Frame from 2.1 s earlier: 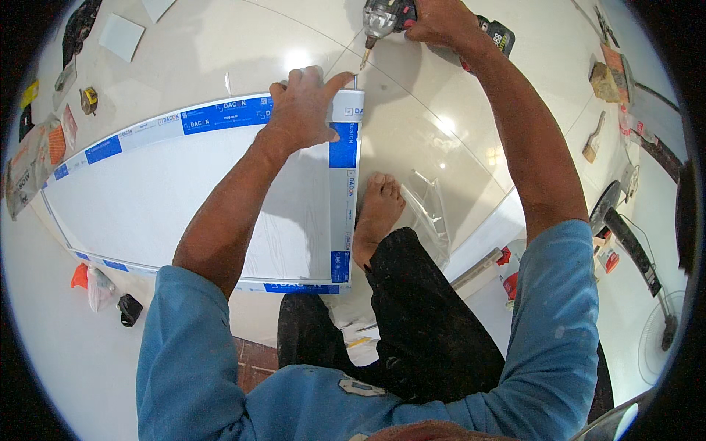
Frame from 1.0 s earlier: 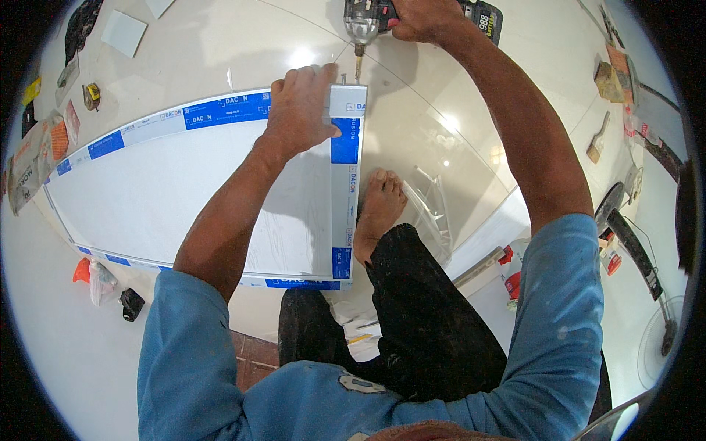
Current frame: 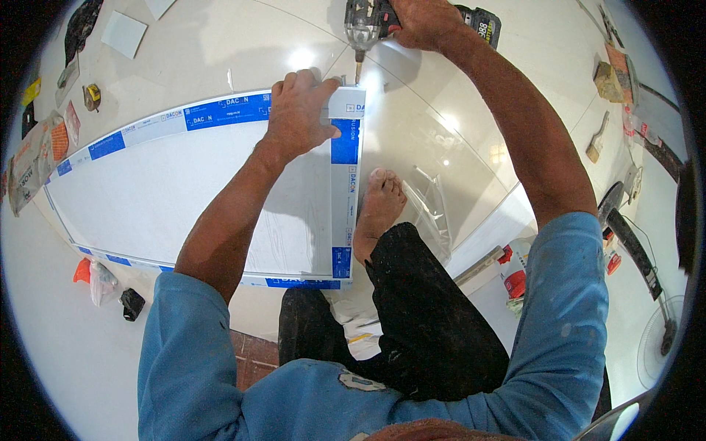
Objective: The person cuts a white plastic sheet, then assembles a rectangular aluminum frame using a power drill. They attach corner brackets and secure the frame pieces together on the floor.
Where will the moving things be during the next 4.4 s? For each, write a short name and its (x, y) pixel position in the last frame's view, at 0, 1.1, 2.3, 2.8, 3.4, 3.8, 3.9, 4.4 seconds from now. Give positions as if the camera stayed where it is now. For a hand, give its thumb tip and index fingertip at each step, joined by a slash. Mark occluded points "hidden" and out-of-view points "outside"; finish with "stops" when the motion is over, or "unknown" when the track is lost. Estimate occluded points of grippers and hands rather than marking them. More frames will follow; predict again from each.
black and red cordless drill: (394, 20) (393, 24) (386, 15) (382, 15) (377, 15) stops
right hand: (399, 29)/(403, 6) (393, 34)/(398, 8) (387, 22)/outside (386, 23)/outside (379, 24)/outside (378, 26)/outside (379, 28)/(380, 1) (376, 32)/(379, 3)

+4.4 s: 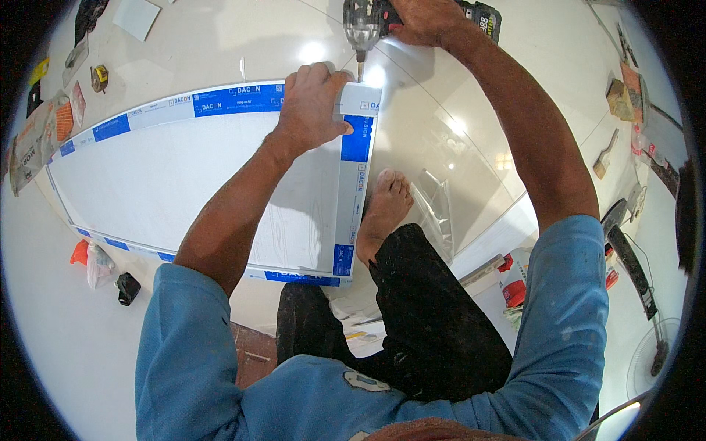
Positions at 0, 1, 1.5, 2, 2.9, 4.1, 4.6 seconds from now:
white door panel with blue-taped aluminum frame: (210, 179) (240, 223) (232, 230) (242, 190) (256, 209) (250, 214) (253, 208)
black and red cordless drill: (393, 18) (470, 209) (457, 225) (455, 236) hidden hidden hidden
left hand: (347, 128)/(347, 79) (344, 159)/(355, 125) (333, 238)/(353, 226) (332, 88)/(315, 41) (325, 112)/(313, 35) (328, 128)/(313, 50) (329, 126)/(315, 52)
right hand: (395, 30)/(400, 2) (462, 171)/(471, 161) (454, 235)/(472, 228) (347, 282)/(362, 274) (334, 271)/(354, 263) stops

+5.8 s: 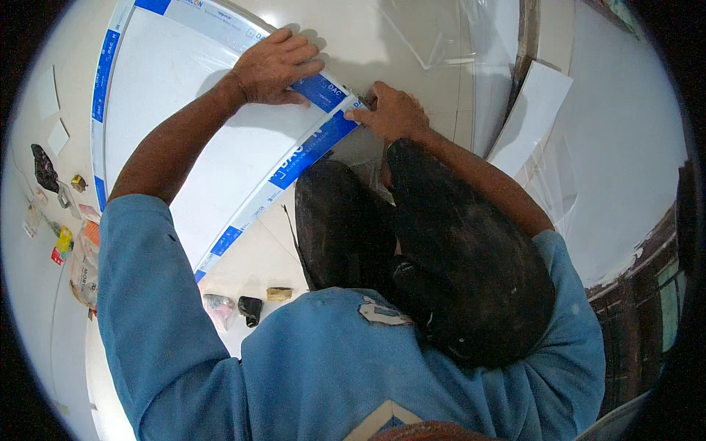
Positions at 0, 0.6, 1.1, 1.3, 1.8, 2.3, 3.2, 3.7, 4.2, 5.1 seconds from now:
white door panel with blue-taped aluminum frame: (193, 127) (192, 116) (204, 137) (192, 142) (185, 140) (182, 144) (194, 142) (193, 137) (202, 137) (210, 184)
left hand: (297, 101)/(320, 61) (332, 107)/(341, 78) (255, 13)/outside outside (126, 5)/outside (132, 4)/outside (134, 8)/(137, 4) (149, 9)/(147, 11) (162, 10)/(162, 5) (302, 188)/(316, 183)
right hand: (348, 118)/(377, 104) (347, 117)/(375, 104) (347, 116)/(375, 99) (347, 116)/(376, 101) (344, 120)/(370, 103) (342, 120)/(365, 102) (332, 113)/(347, 87) (344, 100)/(346, 89) outside (214, 5)/outside

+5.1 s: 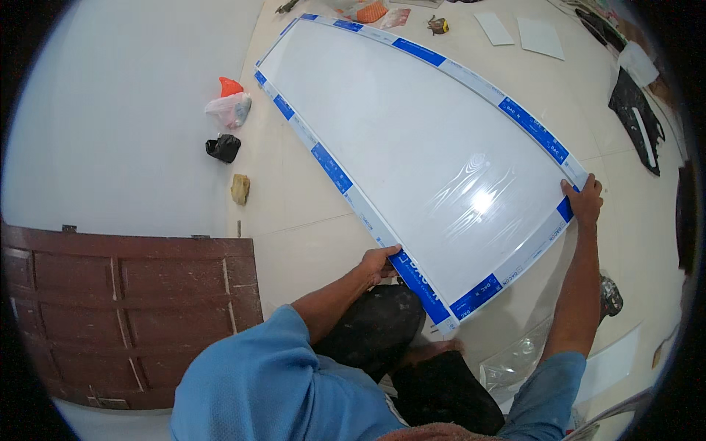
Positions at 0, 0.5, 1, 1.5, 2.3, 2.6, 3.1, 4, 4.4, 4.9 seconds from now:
white door panel with blue-taped aluminum frame: (408, 154) (412, 160) (425, 190) (421, 207) (418, 220) (424, 222) (434, 249) stops
left hand: (396, 244)/(398, 253) (395, 249)/(397, 252) (389, 246)/(389, 250) (386, 238)/(387, 246) (381, 238)/(383, 242) (386, 235)/(387, 240) (389, 237)/(384, 244) (429, 307)/(462, 306) stops
right hand: (566, 184)/(591, 174) (570, 191)/(589, 179) (545, 206)/(557, 206) (531, 217)/(540, 220) (519, 224)/(527, 225) (518, 238)/(518, 241) (443, 334)/(464, 320) (467, 303)/(460, 301) (473, 303)/(460, 300) (473, 305)/(465, 300)

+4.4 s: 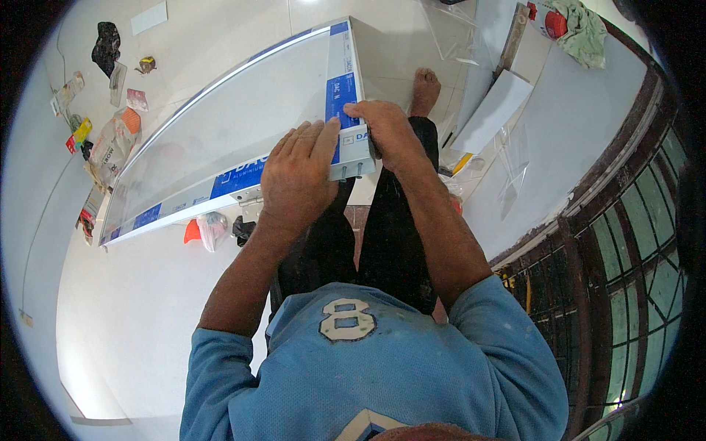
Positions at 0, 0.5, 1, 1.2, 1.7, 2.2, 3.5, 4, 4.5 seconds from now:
white door panel with blue-taped aluminum frame: (245, 136) (240, 139) (239, 134) (239, 133) (237, 135) (240, 132) (245, 111) (290, 79) (266, 85)
black and red cordless drill: (452, 1) (452, 1) (452, 1) (452, 1) (452, 1) (452, 1) (452, 1) outside (456, 6)
left hand: (326, 161)/(331, 122) (325, 168)/(338, 118) (323, 164)/(322, 123) (321, 164)/(322, 125) (319, 150)/(321, 112) (322, 150)/(325, 112) (320, 150)/(322, 108) (325, 153)/(322, 105) (318, 145)/(312, 102)
right hand: (350, 106)/(346, 121) (353, 106)/(348, 115) (351, 102)/(346, 114) (346, 101)/(344, 109) (351, 86)/(345, 104) (359, 79)/(355, 98) (373, 76)/(352, 101) outside (451, 17)/(459, 3)

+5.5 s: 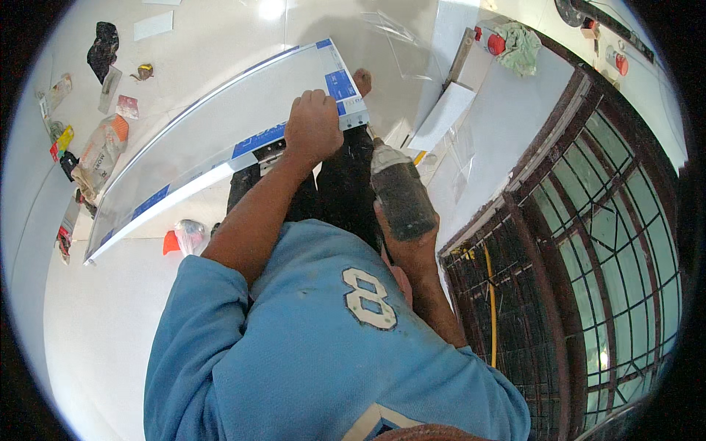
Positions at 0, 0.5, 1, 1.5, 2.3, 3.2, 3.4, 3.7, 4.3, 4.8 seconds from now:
black and red cordless drill: (402, 194) (386, 189) (376, 190) (382, 187) (385, 185) (374, 187) (373, 185) (373, 185) stops
right hand: (377, 210)/(391, 183) (367, 202)/(390, 164) (357, 201)/(388, 161) (361, 196)/(407, 162) (358, 193)/(393, 158) (356, 203)/(395, 163) (355, 204)/(394, 161) (353, 203)/(396, 155) (355, 199)/(393, 152) (357, 194)/(391, 151)

